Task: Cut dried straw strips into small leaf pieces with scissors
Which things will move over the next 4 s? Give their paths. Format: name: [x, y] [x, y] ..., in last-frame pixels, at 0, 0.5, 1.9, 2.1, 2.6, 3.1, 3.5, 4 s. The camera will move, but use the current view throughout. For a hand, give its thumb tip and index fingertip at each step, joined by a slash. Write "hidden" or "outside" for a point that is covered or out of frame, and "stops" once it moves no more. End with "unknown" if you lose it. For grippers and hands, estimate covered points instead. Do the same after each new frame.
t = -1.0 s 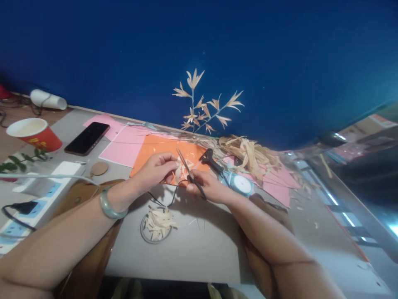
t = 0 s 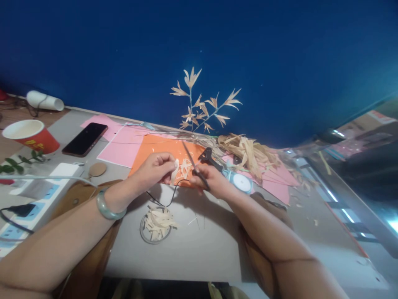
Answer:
black-handled scissors: [195, 169] [188, 176] stops
pale dried straw strip: [175, 169] [178, 163] [178, 167] [177, 167] [176, 160] [176, 161] [176, 162] [171, 154]
left hand: [178, 165]/[172, 171] [181, 160]/[176, 164] [180, 162]/[173, 167] [180, 162]/[172, 167] [178, 159]/[174, 162] [178, 162]/[175, 164] [179, 161]/[173, 163] [173, 153]/[167, 155]
right hand: [188, 179]/[200, 180] [181, 192]/[193, 184] [181, 189]/[192, 188] [180, 189]/[194, 188] [181, 187]/[190, 183] [179, 192]/[193, 185] [180, 185]/[193, 185] [179, 189]/[189, 185]

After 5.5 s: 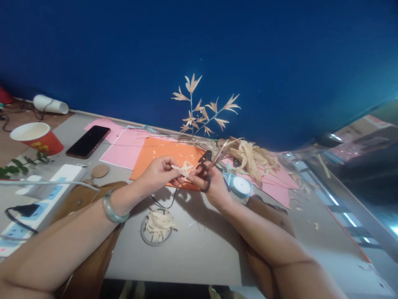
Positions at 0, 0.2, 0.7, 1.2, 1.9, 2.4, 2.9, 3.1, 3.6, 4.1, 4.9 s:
black-handled scissors: [210, 167] [208, 167] [206, 168] [187, 176] [187, 178] [188, 174] [188, 176] stops
pale dried straw strip: [180, 170] [185, 177] [183, 183] [181, 167] [179, 168] [179, 167] [170, 156] stops
left hand: [184, 171]/[178, 170] [186, 181]/[182, 173] [186, 181]/[185, 182] [179, 164]/[177, 166] [178, 165]/[176, 167] [179, 163]/[175, 165] [170, 150]/[165, 153] stops
right hand: [189, 176]/[198, 172] [189, 178]/[199, 171] [187, 181]/[196, 174] [180, 192]/[193, 186] [181, 192]/[192, 189] [182, 186]/[193, 186] [184, 189]/[190, 186] [182, 192]/[191, 189] stops

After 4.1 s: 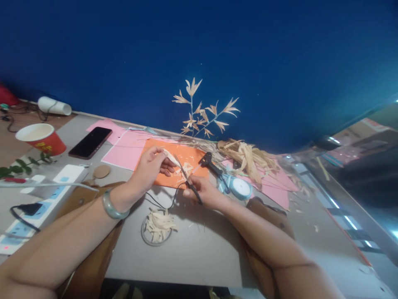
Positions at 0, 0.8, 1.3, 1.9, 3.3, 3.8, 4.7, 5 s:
black-handled scissors: [187, 179] [187, 180] [187, 180] [187, 180] [186, 157] [186, 154] [204, 162] [188, 170]
left hand: [170, 153]/[165, 154] [170, 153]/[165, 154] [169, 153]/[165, 154] [169, 153]/[165, 154] [164, 215]/[163, 219] [177, 177]/[179, 178] [183, 177]/[179, 179] [179, 163]/[174, 165]
right hand: [181, 193]/[192, 190] [182, 194]/[191, 190] [181, 194]/[192, 190] [181, 193]/[192, 191] [188, 162]/[190, 160] [188, 160]/[190, 157] [185, 171]/[196, 167] [179, 183]/[189, 179]

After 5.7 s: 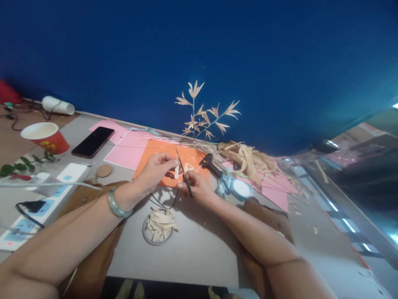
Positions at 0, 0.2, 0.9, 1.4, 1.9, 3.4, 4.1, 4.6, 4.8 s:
black-handled scissors: [185, 174] [184, 174] [184, 174] [204, 162] [203, 165] [204, 165] [188, 175] stops
pale dried straw strip: [177, 169] [177, 169] [177, 169] [186, 172] [186, 178] [183, 168] [172, 155] stops
left hand: [180, 162]/[175, 164] [180, 162]/[174, 164] [180, 161]/[176, 164] [184, 172]/[188, 172] [188, 172]/[186, 173] [185, 172]/[182, 172] [177, 158]/[171, 158] stops
right hand: [175, 187]/[188, 184] [175, 185]/[188, 184] [175, 183]/[187, 187] [189, 167]/[192, 175] [187, 176]/[189, 178] [185, 177]/[196, 173] [178, 190]/[191, 183] stops

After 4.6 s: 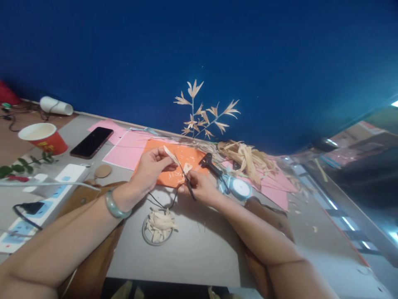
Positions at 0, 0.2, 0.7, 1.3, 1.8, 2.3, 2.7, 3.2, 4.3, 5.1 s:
black-handled scissors: [185, 176] [185, 176] [186, 176] [186, 176] [186, 175] [190, 171] [187, 173] [186, 177] [187, 175] [205, 165]
pale dried straw strip: [171, 155] [171, 155] [170, 155] [170, 154] [170, 153] [170, 154] [169, 154] [170, 154] [169, 153] [187, 172]
left hand: [177, 158]/[171, 157] [177, 158]/[171, 157] [176, 158]/[170, 157] [176, 158]/[169, 158] [176, 158]/[169, 157] [176, 157]/[171, 154] [176, 158]/[170, 158] [176, 158]/[170, 159] [177, 158]/[171, 158] [189, 175]/[188, 175]
right hand: [178, 192]/[190, 185] [177, 191]/[190, 184] [178, 188]/[192, 184] [179, 190]/[192, 185] [179, 189]/[193, 184] [180, 182]/[193, 181] [178, 189]/[191, 182] [177, 192]/[190, 185] [178, 187]/[192, 186] [191, 171]/[195, 175]

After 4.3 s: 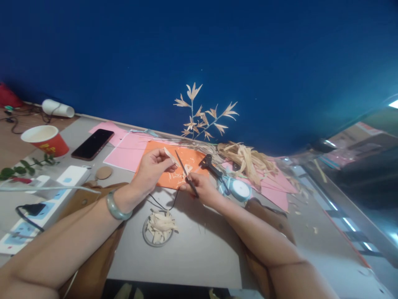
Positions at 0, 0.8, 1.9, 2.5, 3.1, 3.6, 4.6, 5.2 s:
black-handled scissors: [187, 176] [205, 166] [191, 175] [188, 180] [188, 180] [203, 162] [182, 165] [191, 161]
pale dried straw strip: [169, 154] [187, 173] [172, 160] [172, 159] [172, 159] [182, 182] hidden hidden
left hand: [177, 159]/[171, 159] [189, 176]/[188, 176] [178, 164]/[179, 167] [177, 164]/[176, 166] [178, 163]/[175, 167] [182, 186]/[181, 187] [155, 225]/[154, 223] [157, 218]/[158, 218]
right hand: [178, 188]/[192, 187] [192, 172]/[195, 177] [182, 188]/[194, 184] [181, 192]/[194, 188] [182, 193]/[194, 189] [191, 169]/[200, 174] [185, 170]/[187, 166] [190, 166]/[193, 164]

